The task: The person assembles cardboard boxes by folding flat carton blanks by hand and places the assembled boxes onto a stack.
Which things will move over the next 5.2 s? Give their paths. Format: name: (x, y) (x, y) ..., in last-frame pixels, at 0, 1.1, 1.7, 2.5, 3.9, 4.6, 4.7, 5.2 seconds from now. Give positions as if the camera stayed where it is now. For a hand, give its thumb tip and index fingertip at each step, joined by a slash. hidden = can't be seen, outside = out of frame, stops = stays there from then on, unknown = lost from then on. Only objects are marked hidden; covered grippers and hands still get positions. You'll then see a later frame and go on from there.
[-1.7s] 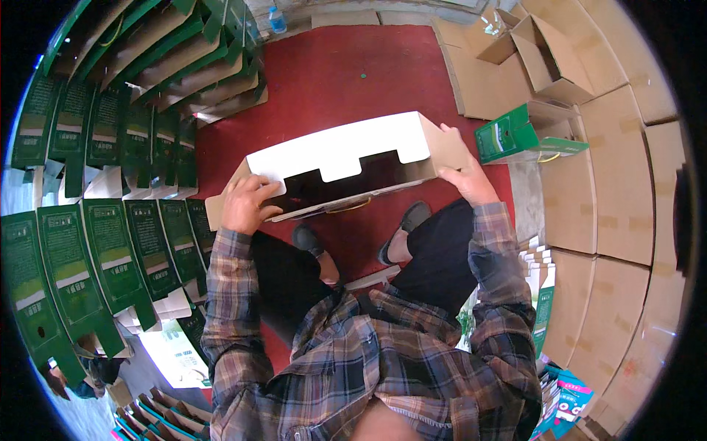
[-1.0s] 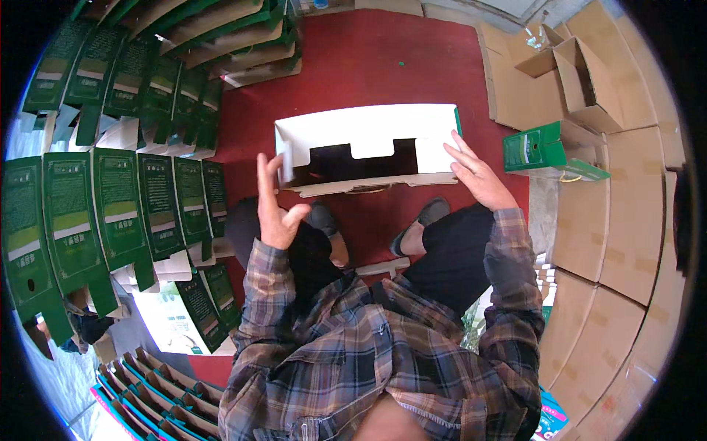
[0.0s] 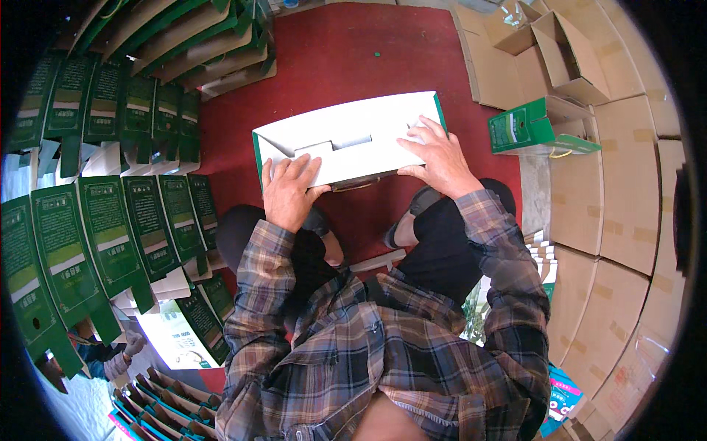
green and white carton box: (349, 141) (358, 139) (359, 119) (356, 144) stops
left hand: (325, 186)/(317, 155) (255, 126)/(279, 127) (258, 143)/(268, 136) (288, 157)/(264, 133) (299, 153)/(289, 141) (326, 178)/(326, 144) (325, 179)/(327, 146) (328, 180)/(326, 139)
right hand: (406, 171)/(402, 139) (438, 111)/(432, 118) (446, 123)/(444, 115) (433, 141)/(439, 136) (423, 136)/(425, 117) (414, 164)/(403, 133) (415, 163)/(403, 136) (410, 174)/(397, 135)

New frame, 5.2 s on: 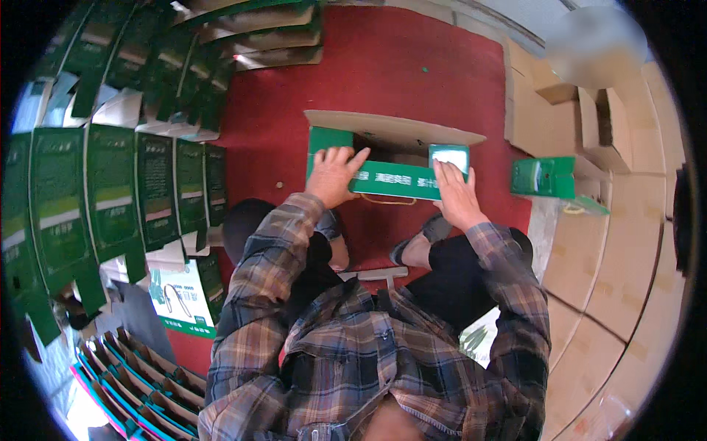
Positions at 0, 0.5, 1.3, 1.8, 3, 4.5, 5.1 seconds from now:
green and white carton box: (391, 158) (379, 158) hidden (76, 404) (171, 302) (169, 320) (169, 320)
left hand: (358, 188)/(369, 147) (367, 183)/(379, 155) (291, 156)/(149, 98) outside/(110, 434) (173, 331)/(176, 326) (370, 223)/(381, 218) (360, 218)/(369, 214)
right hand: (438, 202)/(436, 161) (444, 198)/(443, 155) (490, 175)/(491, 158) (494, 167)/(495, 152) (524, 227)/(524, 228) (452, 325)/(452, 321) (478, 341)/(477, 334)

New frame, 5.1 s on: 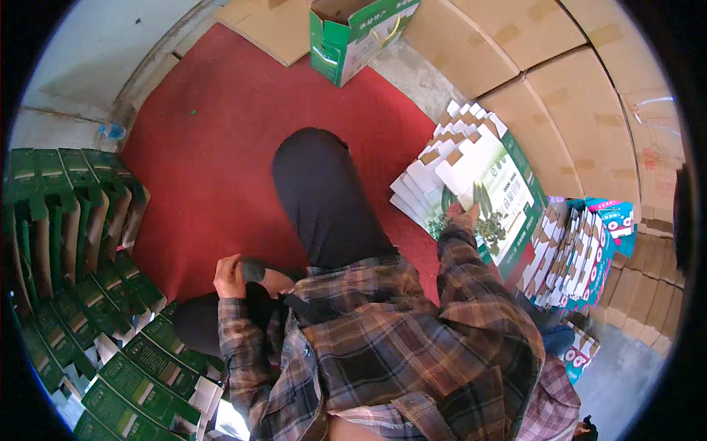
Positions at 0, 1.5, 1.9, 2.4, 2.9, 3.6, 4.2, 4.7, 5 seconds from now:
green and white carton box: (488, 196) (195, 208) (197, 210) (190, 211) (190, 208) (186, 217) (189, 231) (195, 227) (183, 227)
left hand: (238, 258)/(238, 250) (168, 280)/(160, 274) (154, 278)/(157, 265) (160, 270)/(162, 261) (154, 278)/(157, 267) (146, 265)/(118, 262) (193, 272)/(175, 263) (157, 308)/(138, 320) (188, 279)/(154, 271)
right hand: (476, 204)/(468, 199) (269, 57)/(267, 71) (244, 70)/(263, 72) (212, 111)/(226, 91) (239, 125)/(240, 103) (247, 140)/(246, 126) (230, 168)/(221, 136) (223, 170)/(217, 156) (221, 162)/(218, 154)

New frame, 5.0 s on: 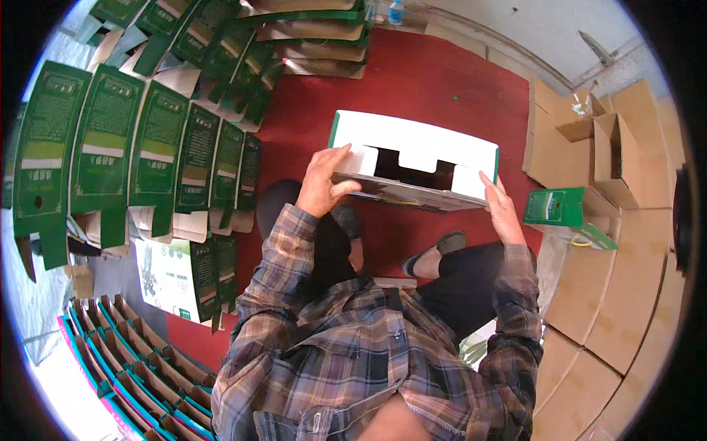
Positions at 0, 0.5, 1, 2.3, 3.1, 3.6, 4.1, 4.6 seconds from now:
green and white carton box: (414, 161) (414, 161) (411, 161) (428, 159) (414, 189) stops
left hand: (362, 185)/(345, 135) (371, 176)/(376, 151) (371, 181)/(373, 153) (331, 128)/(347, 133) (354, 185)/(357, 152) (365, 186)/(364, 157) (390, 176)/(385, 163) (367, 204)/(382, 163)
right hand: (488, 185)/(482, 172) (458, 203)/(465, 168) (460, 200)/(466, 170) (493, 197)/(495, 188) (476, 198)/(475, 186) (471, 188)/(469, 182) (468, 203)/(470, 193) (465, 204)/(467, 193)

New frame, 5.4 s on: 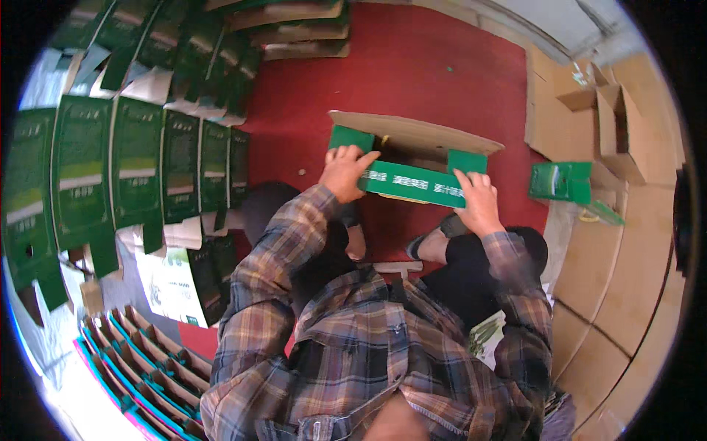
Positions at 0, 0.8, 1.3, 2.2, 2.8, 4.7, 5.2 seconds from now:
green and white carton box: (411, 161) (416, 148) (374, 23) hidden (67, 363) (153, 301) (153, 301)
left hand: (365, 186)/(379, 150) (380, 183)/(394, 154) (384, 138)/(311, 77) unknown
right hand: (462, 204)/(460, 169) (472, 178)/(478, 146) (520, 141)/(520, 129) (492, 137)/(490, 127) (480, 138)/(479, 128) (482, 137)/(483, 130) (392, 248)/(374, 200)

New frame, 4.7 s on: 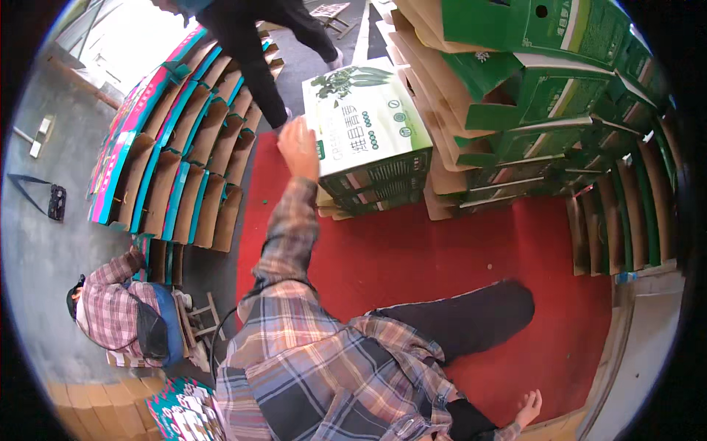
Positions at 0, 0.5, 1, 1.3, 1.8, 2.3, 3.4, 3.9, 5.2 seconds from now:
left hand: (320, 130)/(305, 119) (486, 389)/(541, 368) (475, 398)/(513, 406) (475, 403)/(511, 405) (475, 396)/(504, 405) (471, 394)/(503, 404) (472, 399)/(494, 409) (467, 399)/(494, 409) (483, 362)/(498, 367)
right hand: (534, 393)/(536, 391) (519, 380)/(529, 353) (495, 393)/(508, 375) (498, 390)/(510, 373) (493, 392)/(501, 376) (492, 396)/(496, 384) (492, 397)/(505, 385) (492, 397)/(506, 381) (351, 437)/(348, 433)

